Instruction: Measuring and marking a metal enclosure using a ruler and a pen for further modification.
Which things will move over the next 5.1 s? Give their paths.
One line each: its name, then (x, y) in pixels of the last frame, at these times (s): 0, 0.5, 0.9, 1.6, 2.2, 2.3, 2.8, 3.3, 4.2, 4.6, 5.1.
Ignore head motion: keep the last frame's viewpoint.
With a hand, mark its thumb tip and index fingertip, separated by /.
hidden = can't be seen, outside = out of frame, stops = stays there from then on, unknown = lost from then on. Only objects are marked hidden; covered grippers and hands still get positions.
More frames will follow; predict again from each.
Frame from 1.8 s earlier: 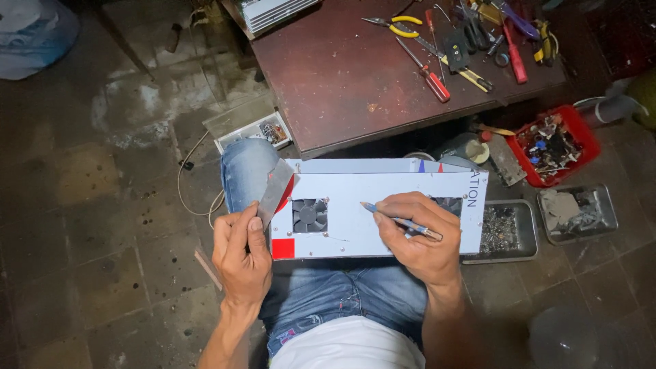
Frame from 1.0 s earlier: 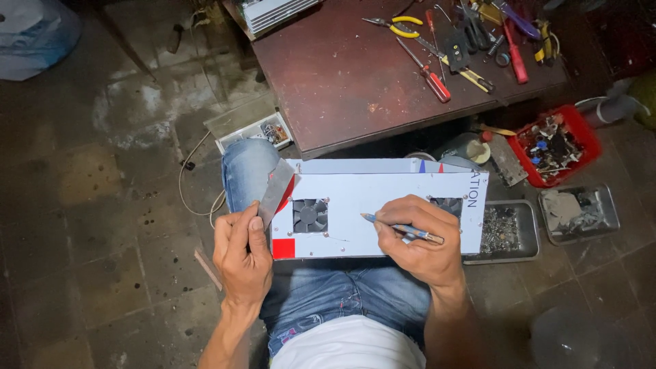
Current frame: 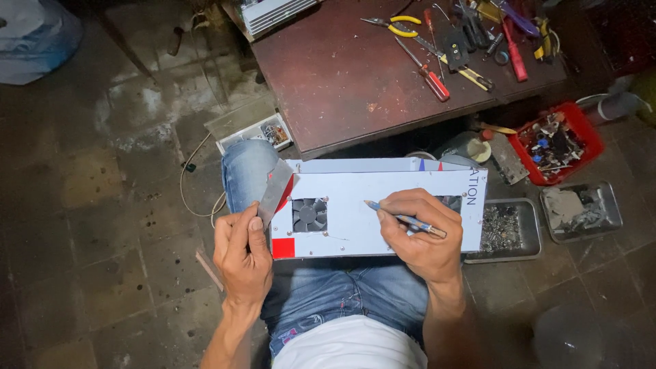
white box enclosure with two fans: (369, 212) (369, 212) (369, 212) (369, 212) (369, 212) (369, 212) (369, 212) (369, 212) (378, 208) (383, 231) (422, 250)
steel try square ruler with brown handle: (268, 207) (261, 207) (234, 201) (344, 55) (368, 79) (360, 84) (353, 84) (347, 93) stops
blue pen: (406, 218) (481, 236) (541, 275) (500, 102) (401, 85) stops
yellow utility knife: (474, 77) (474, 77) (474, 77) (474, 77) (474, 77) (474, 77) (473, 71) (522, 117) (465, 248) (503, 243) (553, 224)
left hand: (254, 224)/(254, 206) (249, 225)/(248, 206) (225, 218)/(220, 198) (366, 41)/(364, 36) (390, 77)/(388, 77) (389, 85)/(384, 85) (379, 93)/(380, 78) (321, 118)/(340, 141) (403, 171)/(370, 193) (407, 212)/(375, 224) (441, 318)/(405, 319)
right hand: (381, 212)/(382, 209) (470, 227)/(460, 221) (539, 265)/(499, 252) (495, 115)/(502, 94) (442, 61)/(443, 57) (473, 58)/(484, 45) (482, 87)/(482, 81) (524, 132)/(520, 127) (489, 234)/(465, 241) (504, 248)/(489, 242) (508, 193)/(477, 194)

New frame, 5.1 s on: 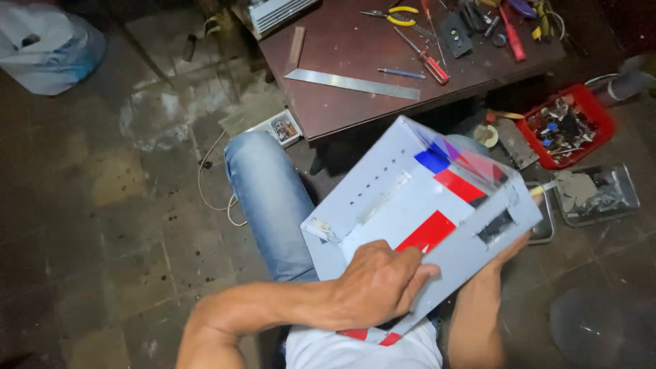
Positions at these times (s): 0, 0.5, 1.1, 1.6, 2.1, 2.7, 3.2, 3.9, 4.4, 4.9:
white box enclosure with two fans: (420, 220) (416, 220) (400, 203) (405, 212) (387, 214) stops
yellow utility knife: (542, 189) (545, 202) (480, 211) (454, 213) (427, 216) (425, 213) (423, 213) stops
left hand: (434, 272)/(402, 276) (398, 225)/(382, 254) (372, 202)/(365, 235) (386, 215)/(377, 244) (365, 225)/(357, 255) (382, 226)/(380, 247) (381, 226)/(379, 248) (377, 227)/(371, 251) (380, 227)/(376, 252) (380, 227)/(372, 255)
right hand: (497, 161)/(470, 166) (560, 189)/(535, 184) (483, 222)/(476, 200) (460, 223)/(450, 197) (431, 227)/(425, 204) (432, 228)/(426, 205) (430, 227)/(426, 205) (429, 226)/(423, 206) (432, 229)/(425, 210) (432, 234)/(423, 213)

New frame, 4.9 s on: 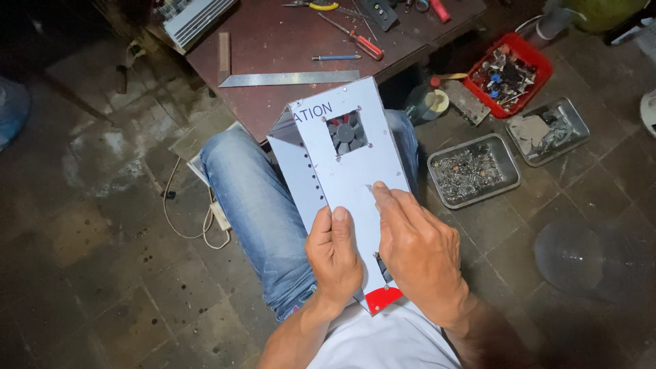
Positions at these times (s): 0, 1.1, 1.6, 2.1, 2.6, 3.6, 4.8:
yellow utility knife: (372, 191) (371, 192) (371, 193) (372, 195) (374, 197) (378, 205) (381, 214)
right hand: (390, 206)/(375, 187) (388, 210)/(376, 189) (387, 211)/(376, 191) (389, 214)/(378, 194) (388, 215)/(377, 195) (393, 226)/(381, 202) (395, 234)/(386, 212)

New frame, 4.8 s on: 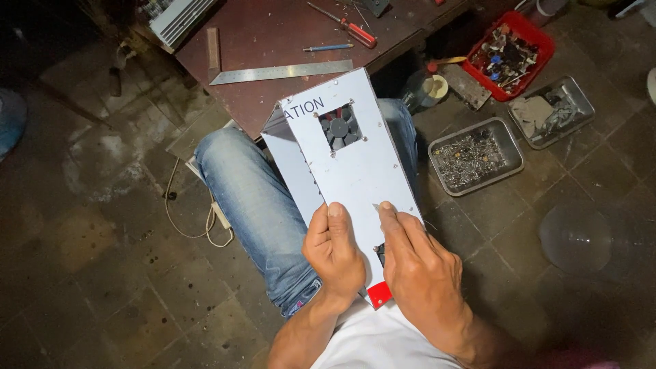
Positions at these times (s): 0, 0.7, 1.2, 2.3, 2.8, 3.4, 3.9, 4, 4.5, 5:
yellow utility knife: (377, 209) (378, 211) (380, 214) (406, 223) (379, 205) (371, 204) (366, 200) (361, 194) stops
right hand: (392, 229)/(381, 206) (393, 230)/(384, 208) (396, 234)/(385, 212) (404, 233)/(399, 211) (375, 221)/(373, 192) (365, 209)/(358, 184) (363, 210)/(356, 183) (364, 211)/(356, 182) (366, 220)/(359, 189) (366, 222)/(359, 189)

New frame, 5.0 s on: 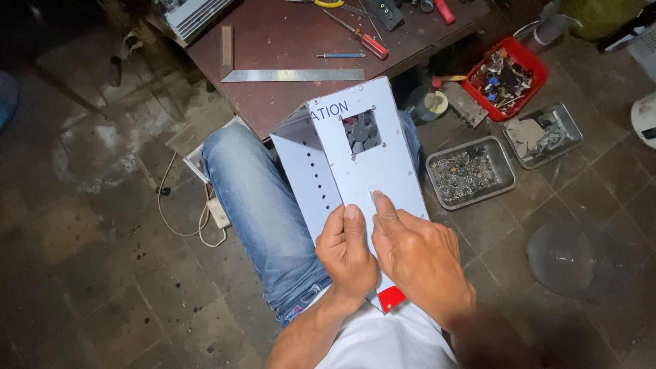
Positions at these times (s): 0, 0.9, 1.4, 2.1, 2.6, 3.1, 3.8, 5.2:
white box enclosure with two fans: (359, 193) (360, 193) (361, 193) (360, 193) (360, 192) (361, 192) (361, 191) (371, 198)
yellow utility knife: (373, 200) (374, 201) (377, 206) (377, 209) (378, 213) (379, 218) (380, 223) (380, 227)
right hand: (379, 227)/(374, 194) (380, 230)/(376, 198) (380, 233)/(378, 202) (381, 237)/(379, 207) (381, 240)/(380, 211) (383, 246)/(381, 216) (386, 250)/(384, 220) (384, 259)/(386, 223)

